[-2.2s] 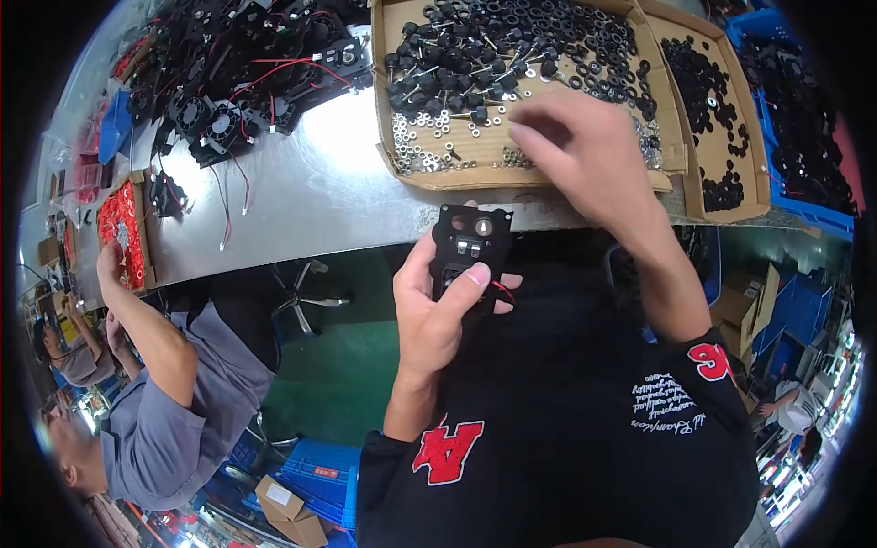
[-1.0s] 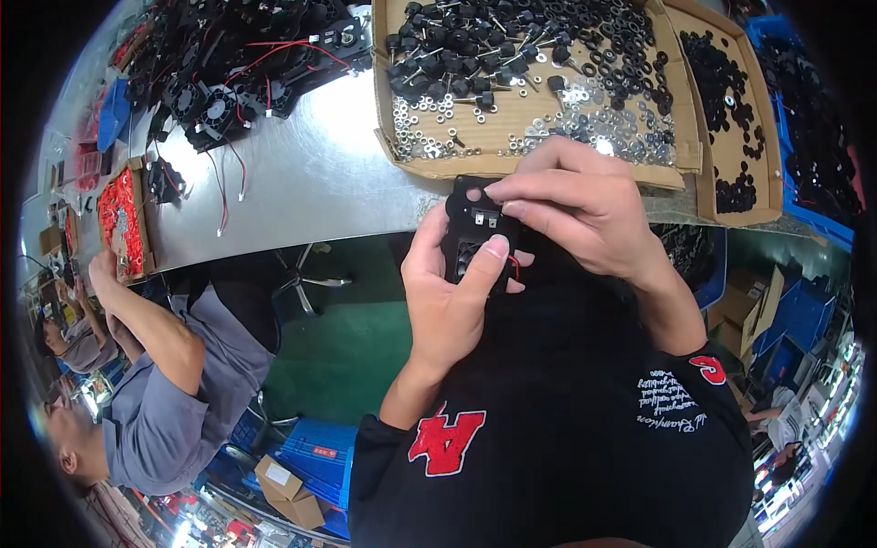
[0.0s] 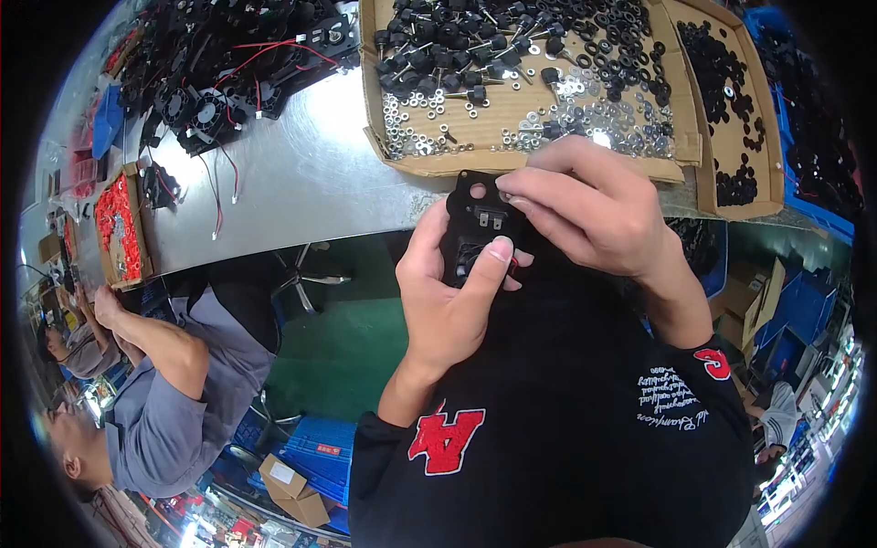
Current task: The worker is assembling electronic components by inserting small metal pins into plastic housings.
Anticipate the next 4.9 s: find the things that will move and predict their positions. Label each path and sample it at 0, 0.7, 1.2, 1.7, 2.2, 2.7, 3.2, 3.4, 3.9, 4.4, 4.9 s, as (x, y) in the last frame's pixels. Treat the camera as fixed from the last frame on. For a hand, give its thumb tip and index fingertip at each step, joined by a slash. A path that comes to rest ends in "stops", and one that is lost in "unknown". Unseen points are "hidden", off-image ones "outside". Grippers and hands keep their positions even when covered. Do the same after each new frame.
black plastic panel with fan and red wire: (484, 229) (478, 228) (482, 230) (486, 231) (484, 232) (495, 243) (495, 239) (490, 242) (499, 256) (496, 262) (503, 258)
left hand: (509, 237)/(486, 192) (503, 235)/(472, 187) (504, 238)/(481, 192) (509, 241)/(483, 191) (505, 242)/(471, 193) (510, 249)/(475, 198) (509, 241)/(474, 196) (514, 247)/(484, 199) (462, 258)/(515, 205) (455, 262)/(510, 208) (464, 256)/(515, 207)
right hand: (529, 200)/(520, 181) (523, 206)/(519, 186) (520, 204)/(526, 187) (527, 213)/(536, 183) (558, 221)/(535, 189) (556, 234)/(539, 215) (557, 235)/(535, 212) (577, 212)/(554, 184) (569, 237)/(542, 189) (548, 247)/(535, 198) (555, 243)/(544, 192)

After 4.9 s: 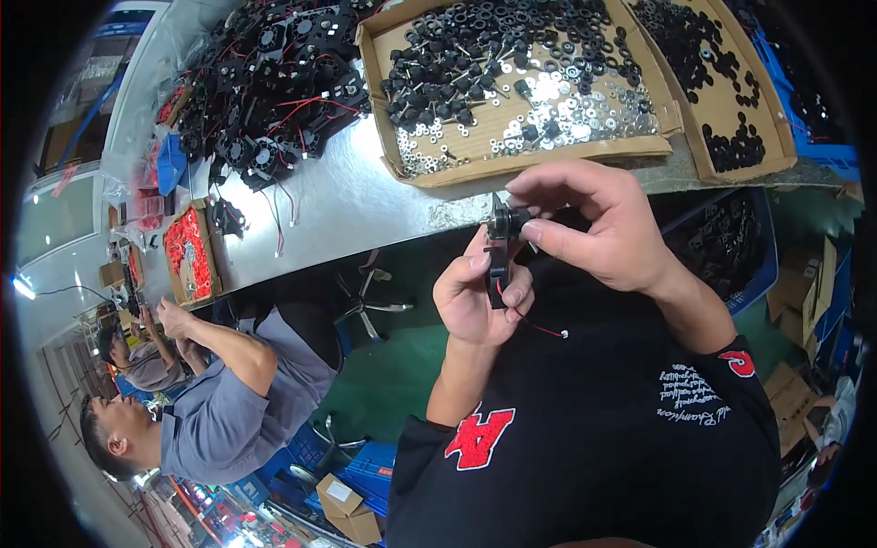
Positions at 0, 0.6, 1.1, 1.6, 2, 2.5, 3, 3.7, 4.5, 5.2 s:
black plastic panel with fan and red wire: (500, 251) (231, 143) hidden hidden hidden hidden hidden hidden hidden hidden
black plastic panel with fan and red wire: hidden hidden hidden hidden hidden (581, 26) (470, 183) (476, 230) (469, 225) (504, 192)
left hand: (470, 254)/(514, 209) (248, 127)/(216, 121) (273, 154)/(243, 163) (516, 227)/(509, 216) (549, 224)/(547, 213) (553, 186)/(502, 125) (514, 190)/(462, 151) (504, 229)/(488, 186) (515, 214)/(495, 187) (539, 181)/(540, 172)
right hand: (539, 230)/(520, 187) (647, 156)/(640, 137) (759, 25)/(761, 26) (751, 10)/(761, 17) unknown

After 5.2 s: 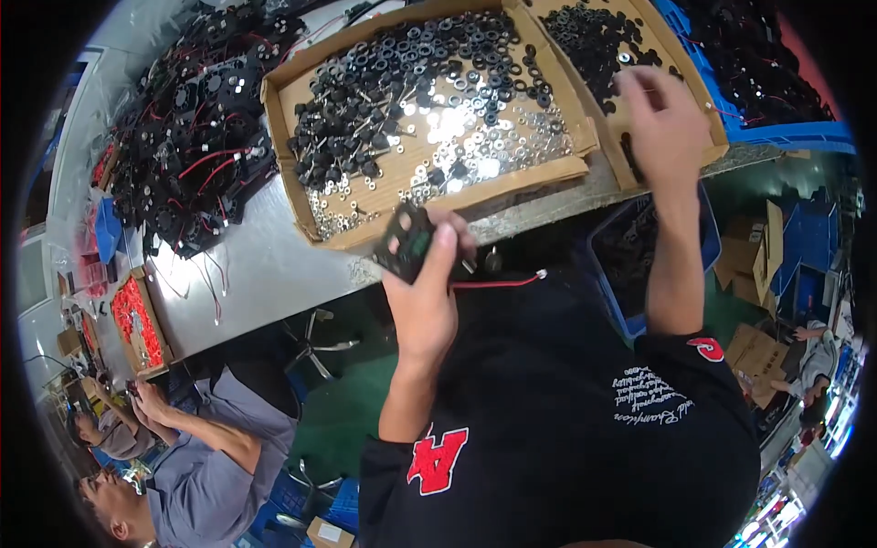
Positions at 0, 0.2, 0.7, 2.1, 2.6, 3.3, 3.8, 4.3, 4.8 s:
black plastic panel with fan and red wire: (414, 244) (385, 267) (320, 345) (425, 273) (362, 297) (381, 282) (388, 270) (411, 258) (428, 255)
black knob with threaded metal pin: hidden hidden hidden (469, 259) (396, 260) (446, 246) (458, 256) (438, 241) (443, 244)
left hand: (447, 228)/(448, 216) (417, 237)/(406, 217) (321, 334)/(315, 298) (468, 264)/(454, 249) (406, 260)/(371, 243) (439, 258)/(424, 242) (423, 239)/(438, 228) (399, 270)/(431, 231) (465, 256)/(394, 204)
right hand: (630, 77)/(634, 73) (634, 161)/(636, 153) (495, 260)/(492, 252) (520, 216)/(516, 192) (504, 118)/(514, 104) (470, 244)/(447, 218) (455, 262)/(436, 227) (465, 248)/(428, 222) (470, 247)/(452, 217)

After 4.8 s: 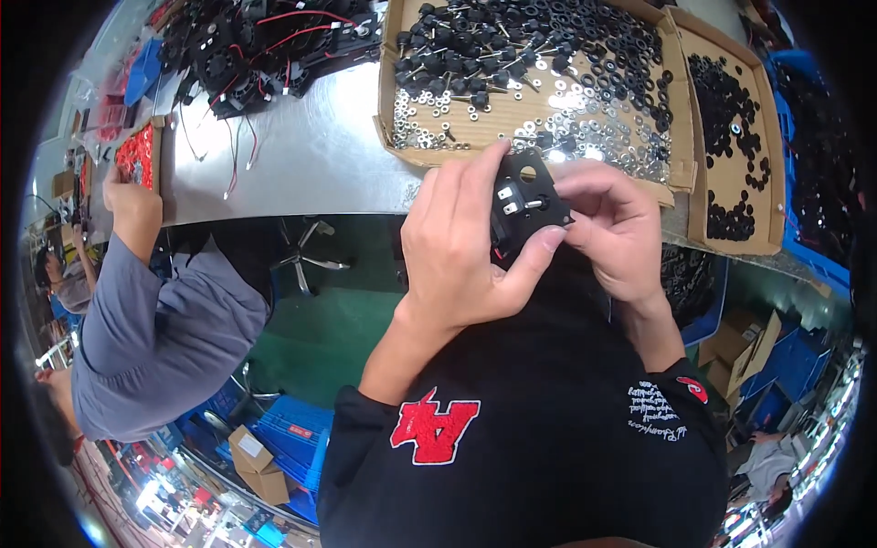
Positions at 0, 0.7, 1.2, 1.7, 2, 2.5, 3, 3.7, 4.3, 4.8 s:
black plastic panel with fan and red wire: (518, 208) (516, 202) (491, 232) (486, 238) (485, 230) (473, 245) (475, 232) (487, 228) (500, 229) (496, 236)
black knob with threaded metal pin: (537, 204) (531, 201) (520, 225) (511, 222) (507, 212) (499, 230) (499, 207) (514, 206) (525, 203) (518, 215)
black plastic washer: hidden hidden hidden hidden hidden hidden (554, 159) (512, 202) (524, 201) (518, 212)
left hand: (552, 226)/(509, 141) (545, 227)/(491, 136) (512, 252)/(515, 204) (509, 243)/(495, 208) (506, 238)/(502, 208) (481, 241)/(486, 217) (476, 214)/(494, 202) (496, 211)/(513, 206) (482, 209)/(516, 193) (483, 216)/(504, 198)
right hand: (562, 220)/(559, 182) (575, 207)/(559, 161) (551, 218)/(534, 193) (533, 213)/(516, 199) (527, 208)/(519, 192) (616, 94)/(624, 89) (572, 164)/(561, 138) (528, 221)/(514, 188) (546, 208)/(530, 187) (541, 217)/(526, 194)

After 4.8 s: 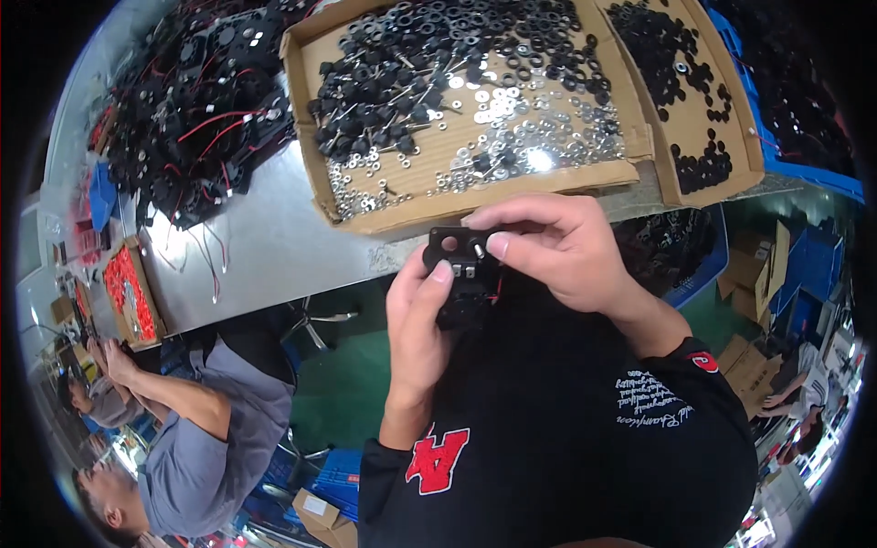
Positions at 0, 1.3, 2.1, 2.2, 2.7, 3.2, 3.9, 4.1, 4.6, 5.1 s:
black plastic panel with fan and red wire: (463, 277) (449, 275) (467, 269) (466, 267) (426, 290) (419, 287) (439, 276) (429, 260) (418, 243) (443, 227)
black knob with threaded metal pin: (478, 249) (461, 242) (444, 249) (442, 250) (432, 255) (424, 251) (432, 227) (434, 220) (426, 202) (460, 189)
black plastic washer: (477, 247) (459, 240) hidden hidden hidden hidden hidden hidden hidden hidden
flat silver washer: hidden (553, 138) (483, 234) (480, 233) (432, 255) (424, 251) (432, 227) (434, 220) (426, 202) (440, 205)
small metal nut: hidden hidden hidden hidden hidden (427, 185) (454, 249) (460, 265) (458, 249) (462, 234)
left hand: (443, 264)/(462, 233) (459, 267)/(456, 236) (486, 260)/(469, 228) (485, 260)/(466, 226) (435, 280)/(432, 247) (422, 279)/(420, 244) (454, 268)/(445, 232) (435, 248)/(439, 219) (434, 229)/(436, 207) (468, 219)/(443, 191)
right hand: (501, 245)/(479, 226) (565, 139)/(553, 124) (500, 242)/(491, 225) (493, 243)/(490, 225) (415, 159)/(429, 145) (446, 194)/(440, 181) (465, 255)/(446, 243) (485, 210)/(470, 187) (488, 252)/(472, 236) (493, 228)/(490, 216)

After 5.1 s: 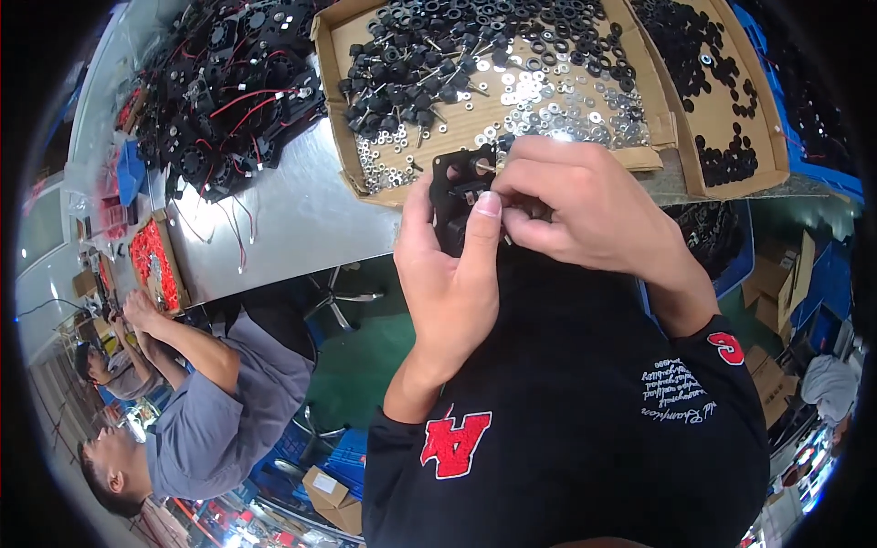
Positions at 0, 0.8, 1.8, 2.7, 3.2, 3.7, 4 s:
black plastic panel with fan and red wire: (466, 203) (472, 226) (476, 224) stops
black knob with threaded metal pin: (484, 167) (486, 187) (495, 188) (499, 183) (500, 181) (506, 184) hidden
flat silver washer: (463, 182) (485, 187) (494, 188) hidden hidden hidden hidden
small metal nut: (484, 210) (492, 181) (502, 185) (497, 182) (493, 181) (498, 184) hidden
left hand: (490, 195)/(467, 169) (490, 212)/(481, 184) (499, 214)/(483, 180) (501, 214)/(484, 184) (504, 222)/(467, 184) (506, 228)/(467, 188) (510, 226)/(482, 187)
right hand: (515, 207)/(513, 195) (520, 186)/(503, 162) (536, 184)/(517, 165) (520, 199)/(501, 180) (519, 191)/(506, 168) (518, 194)/(513, 177) (516, 199)/(508, 174)

